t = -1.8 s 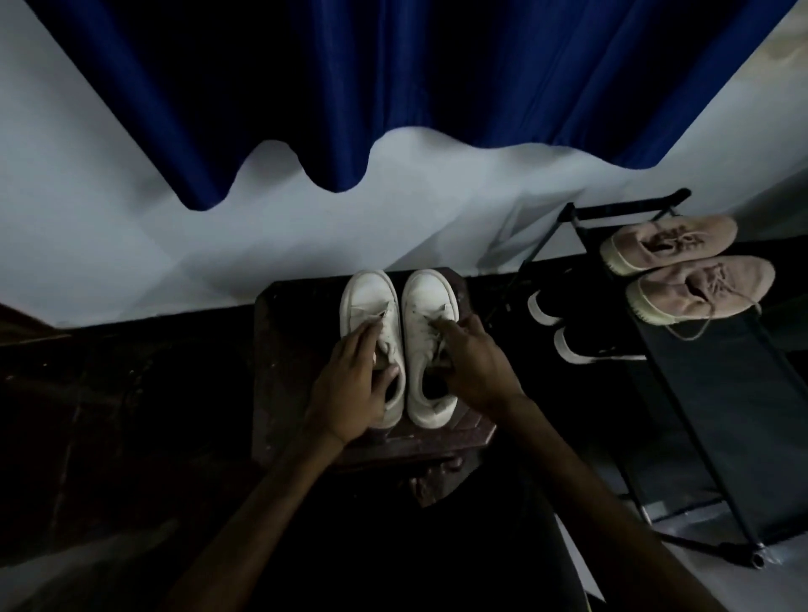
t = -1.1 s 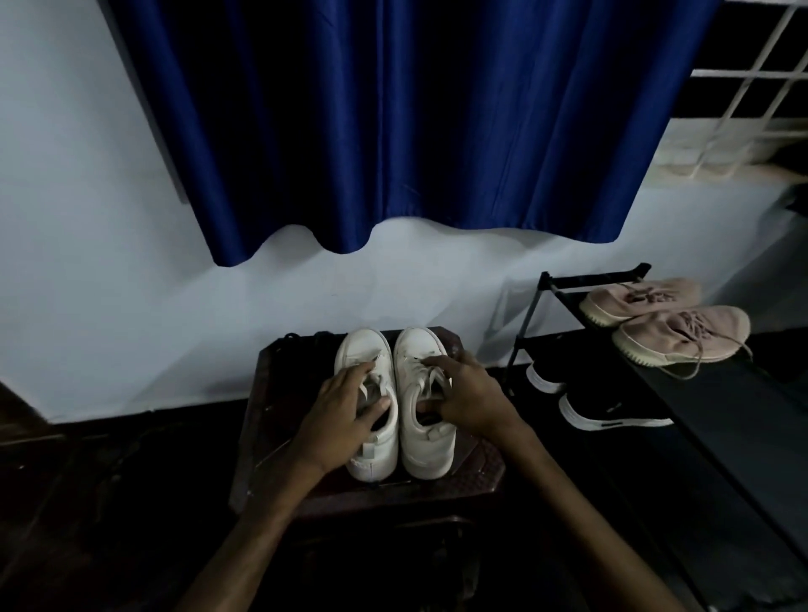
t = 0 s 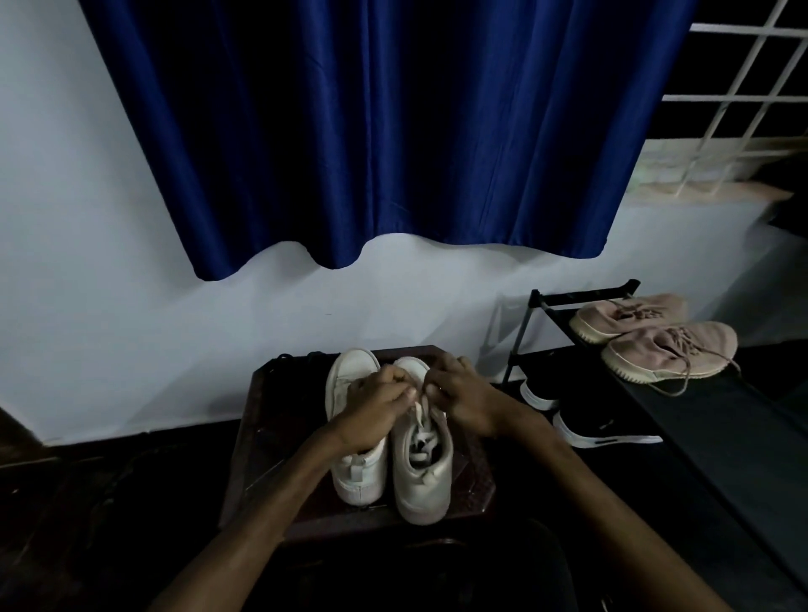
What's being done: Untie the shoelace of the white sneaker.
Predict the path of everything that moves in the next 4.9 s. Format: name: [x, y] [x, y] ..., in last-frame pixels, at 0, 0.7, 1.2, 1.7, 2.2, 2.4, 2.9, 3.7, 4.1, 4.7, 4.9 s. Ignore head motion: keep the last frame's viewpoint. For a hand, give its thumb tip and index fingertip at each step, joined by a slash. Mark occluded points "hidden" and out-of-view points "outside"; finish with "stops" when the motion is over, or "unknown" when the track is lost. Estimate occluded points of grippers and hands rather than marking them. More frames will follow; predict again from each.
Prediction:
white shoelace: [422, 406] [422, 406] [433, 405] [416, 395] [416, 395] [407, 394] [428, 407] [425, 402] [392, 400] [390, 384] [373, 386]
left hand: [416, 394]/[414, 404] [305, 294]/[301, 325] [423, 408]/[409, 389] [419, 400]/[421, 386] [416, 396]/[415, 394] [396, 377]/[399, 367] [426, 382]/[417, 390] [436, 389]/[428, 387] [364, 354]/[372, 334] [347, 333]/[354, 330] [306, 347]/[311, 343]
right hand: [421, 383]/[428, 396] [489, 288]/[483, 305] [440, 380]/[445, 397] [438, 397]/[424, 390] [443, 403]/[425, 389] [439, 400]/[423, 386] [450, 412]/[427, 391] [452, 409]/[425, 387] [438, 419]/[423, 385] stops

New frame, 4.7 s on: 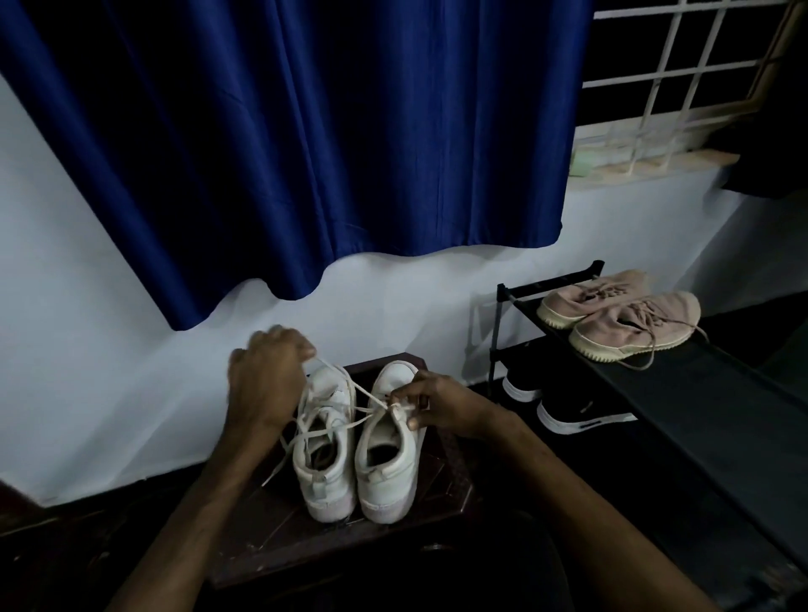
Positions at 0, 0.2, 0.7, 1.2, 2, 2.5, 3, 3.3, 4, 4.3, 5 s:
white shoelace: [360, 397] [344, 403] [386, 401] [355, 414] [380, 414] [383, 411] [397, 398] [395, 394] [427, 373] [392, 351] [375, 375]
left hand: [300, 353]/[309, 350] [263, 373]/[270, 369] [382, 401]/[388, 397] [316, 385]/[318, 374] [396, 435]/[388, 387] [398, 438]/[387, 393] [395, 438]/[387, 396] [395, 439]/[385, 396] [394, 440]/[383, 399] [373, 425]/[366, 411] [388, 426]/[372, 391]
right hand: [404, 427]/[388, 396] [406, 426]/[388, 396] [406, 428]/[388, 399] [397, 403]/[392, 399] [396, 408]/[393, 405] [400, 410]/[390, 404] [415, 386]/[406, 369] [411, 387]/[408, 384] [456, 314]/[451, 319] [388, 262]/[381, 273] [383, 380]/[382, 378]

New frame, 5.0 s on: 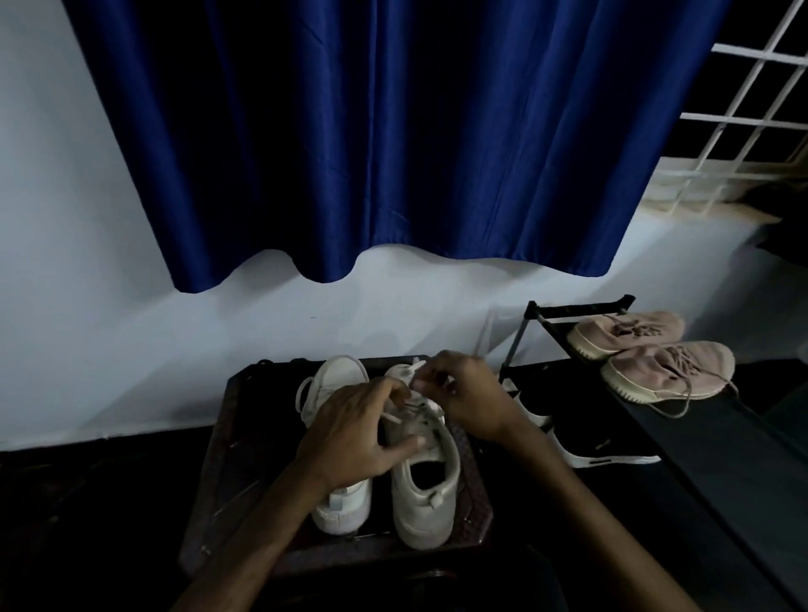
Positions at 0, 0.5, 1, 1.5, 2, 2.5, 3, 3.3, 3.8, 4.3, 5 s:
white shoelace: [412, 379] [410, 391] [429, 405] [412, 394] [442, 397] [410, 392] [409, 393] [422, 404] [412, 392] [460, 421] [444, 410]
left hand: [425, 440]/[408, 396] [434, 458]/[408, 400] [436, 461]/[423, 404] [435, 458]/[418, 405] [435, 460]/[418, 407] [433, 456]/[418, 404] [433, 456]/[417, 402] [433, 457]/[417, 404] [434, 455]/[414, 404] [408, 436]/[408, 404] [403, 423]/[405, 414]
right hand: [420, 386]/[418, 384] [422, 416]/[412, 411] [452, 387]/[447, 397] [425, 416]/[416, 420] [491, 367]/[486, 362] [422, 430]/[424, 430] [423, 415]/[414, 414] [433, 415]/[435, 414] [419, 415]/[415, 413] [499, 336]/[496, 344] [451, 381]/[444, 382]

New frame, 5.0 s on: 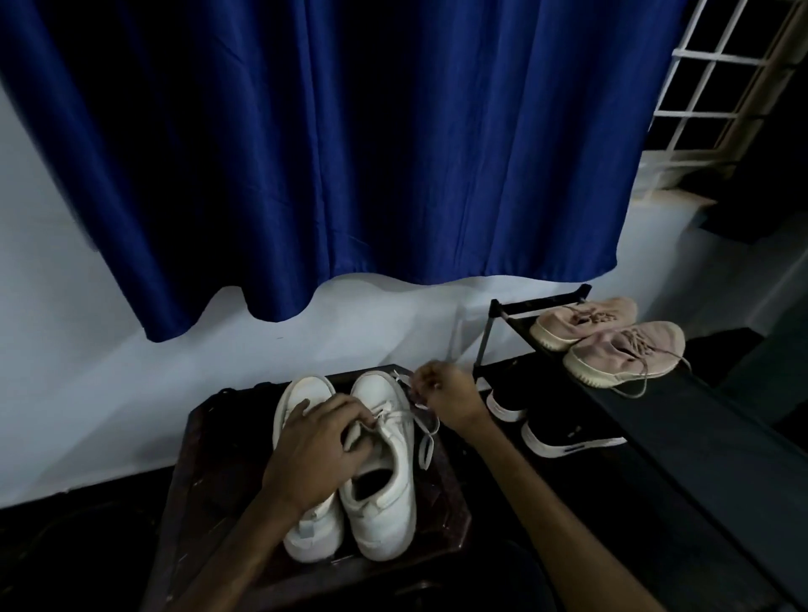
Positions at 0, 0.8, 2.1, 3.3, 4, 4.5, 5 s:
white shoelace: [414, 418] [381, 422] [416, 435] [405, 428] [401, 423] [373, 421] [371, 425]
left hand: [369, 437]/[372, 427] [343, 399]/[346, 401] [390, 413]/[385, 415] [384, 414]/[379, 424] [392, 413]/[387, 416] [361, 420]/[355, 418] [319, 397]/[298, 437]
right hand: [419, 388]/[411, 391] [394, 427]/[383, 414] [403, 420]/[389, 414] [396, 413]/[386, 411] [401, 416]/[391, 410] stops

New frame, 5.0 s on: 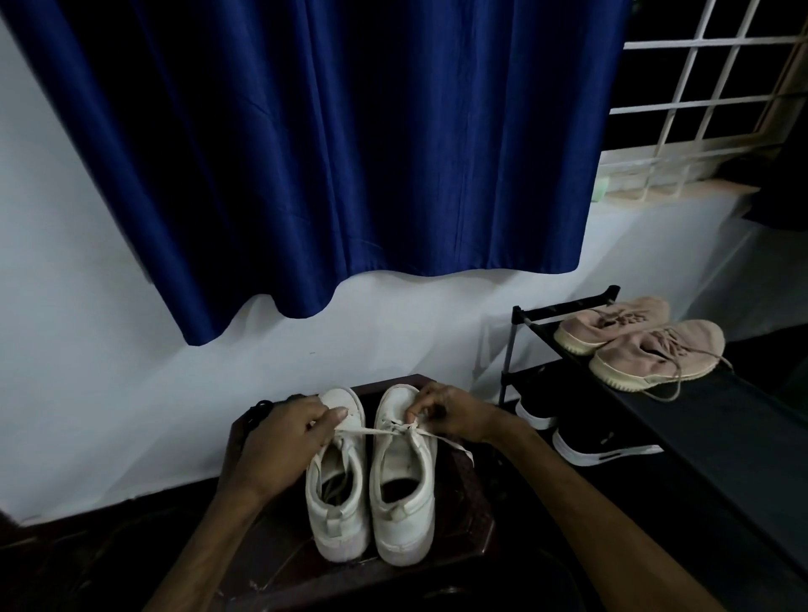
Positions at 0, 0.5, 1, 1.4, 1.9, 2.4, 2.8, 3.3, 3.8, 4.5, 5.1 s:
white shoelace: [389, 430] [386, 431] [386, 430] [407, 433] [392, 419] [416, 425] [392, 418] [433, 437] [394, 425] [382, 414] [400, 426]
left hand: [339, 405]/[322, 442] [355, 429]/[330, 450] [388, 449]/[370, 431] [400, 427]/[401, 418] [371, 394]/[362, 401] [403, 413]/[405, 416] [326, 360]/[332, 361] [403, 409]/[404, 409] [354, 379]/[367, 375] [323, 372]/[329, 361] [378, 393]/[384, 384]
right hand: [421, 425]/[407, 419] [427, 400]/[421, 392] [411, 434]/[411, 419] [405, 437]/[423, 426] [417, 438]/[433, 436] [404, 471]/[422, 465] [409, 503]/[419, 486] [410, 500]/[418, 484] [411, 499]/[418, 484] [412, 456]/[414, 453] [415, 447]/[413, 449]

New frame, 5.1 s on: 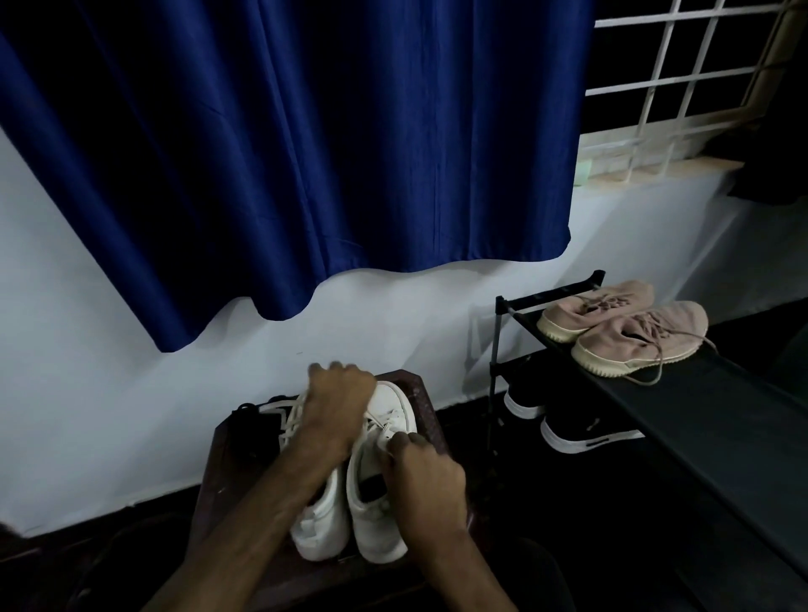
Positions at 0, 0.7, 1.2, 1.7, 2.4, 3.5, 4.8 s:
white shoelace: [376, 423] [336, 433] [350, 433] [357, 433] [361, 421] [361, 429] [363, 437]
left hand: [352, 391]/[359, 382] [259, 444]/[262, 447] [366, 462]/[366, 416] [362, 459]/[358, 413] [368, 454]/[344, 405] [378, 473]/[368, 425] [374, 468]/[363, 423]
right hand: [387, 444]/[388, 446] [391, 441]/[394, 441] [368, 427]/[361, 428] [366, 433]/[371, 440] [383, 419]/[384, 418] [372, 419]/[376, 421] [369, 431]/[370, 432]

